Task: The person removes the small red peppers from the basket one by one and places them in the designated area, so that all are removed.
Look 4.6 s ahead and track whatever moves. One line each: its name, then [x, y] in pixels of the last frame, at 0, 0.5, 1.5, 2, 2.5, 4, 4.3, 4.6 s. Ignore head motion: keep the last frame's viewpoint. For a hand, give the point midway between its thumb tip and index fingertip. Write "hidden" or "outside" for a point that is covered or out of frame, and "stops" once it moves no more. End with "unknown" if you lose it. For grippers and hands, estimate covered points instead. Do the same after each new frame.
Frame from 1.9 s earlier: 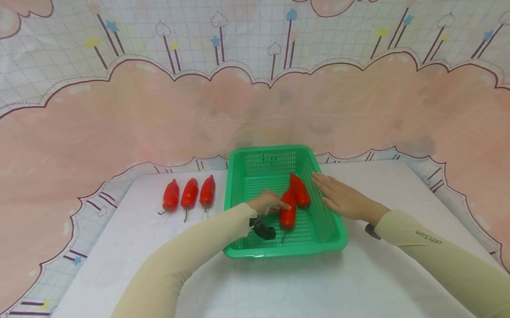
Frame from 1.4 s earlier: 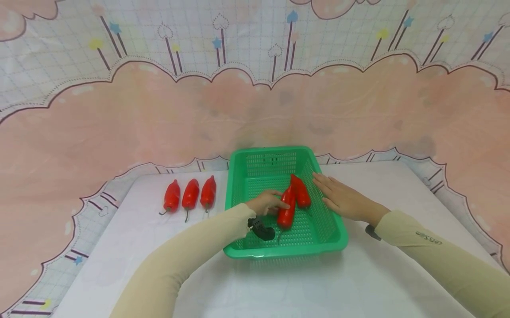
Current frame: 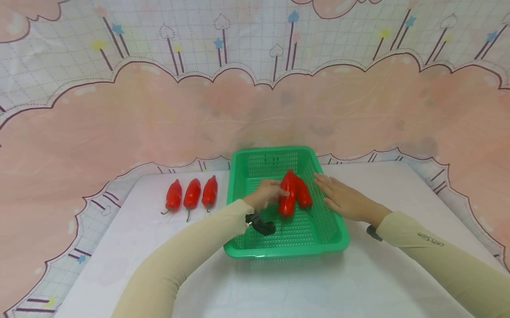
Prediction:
small red pepper: [288, 194] [287, 185] [275, 166] [255, 160] [237, 159] [180, 169] [168, 173] [159, 178]
left hand: [281, 189] [280, 179] [267, 161] [245, 155] [226, 154] [170, 164] [159, 169] [150, 173]

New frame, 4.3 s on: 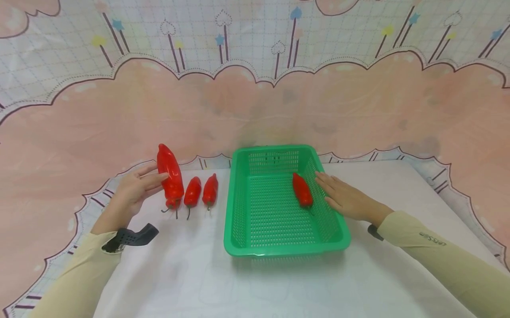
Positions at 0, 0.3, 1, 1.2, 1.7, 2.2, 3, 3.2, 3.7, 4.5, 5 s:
small red pepper: [169, 171] [159, 176] [145, 192] [144, 195] [144, 196] [148, 195] stops
left hand: [160, 167] [150, 171] [135, 188] [133, 191] [135, 191] [139, 191] [139, 194] [141, 194] [141, 194] [139, 195] [137, 196]

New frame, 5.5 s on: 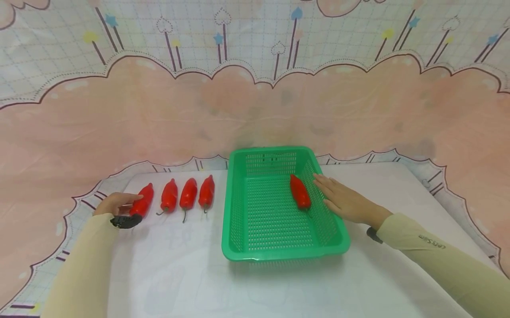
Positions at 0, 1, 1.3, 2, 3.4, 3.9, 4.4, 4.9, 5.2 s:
left hand: [131, 197] [125, 185] [125, 184] [148, 179] [209, 176] [229, 169] [247, 165] [260, 164] [267, 164]

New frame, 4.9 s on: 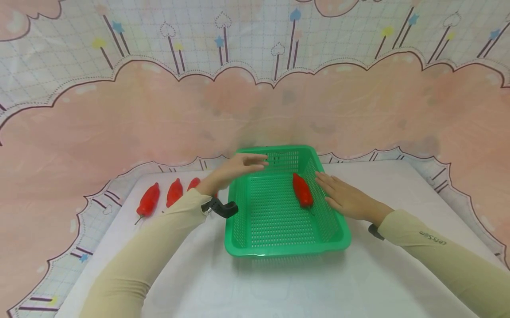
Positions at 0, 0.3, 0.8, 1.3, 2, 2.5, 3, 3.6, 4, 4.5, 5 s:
left hand: [261, 163] [268, 162] [281, 165] [287, 166] [287, 175] [288, 182] [292, 186] [294, 190] stops

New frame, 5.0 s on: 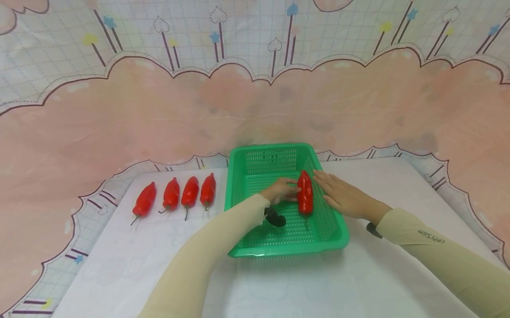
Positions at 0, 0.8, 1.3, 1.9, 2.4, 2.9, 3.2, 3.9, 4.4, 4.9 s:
small red pepper: [305, 193] [296, 179] [286, 170] [275, 164] [251, 154] [220, 159] [208, 168] [189, 187] [178, 201] [169, 212]
left hand: [295, 186] [287, 173] [277, 165] [265, 158] [242, 148] [210, 154] [198, 163] [178, 181] [168, 195] [160, 206]

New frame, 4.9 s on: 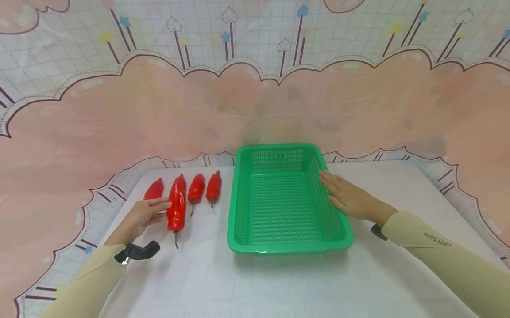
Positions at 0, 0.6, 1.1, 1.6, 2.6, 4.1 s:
small red pepper: [176, 208] [176, 216] [179, 221] [180, 226] [177, 226] [175, 226]
left hand: [167, 202] [167, 209] [170, 215] [170, 219] [169, 219] unknown

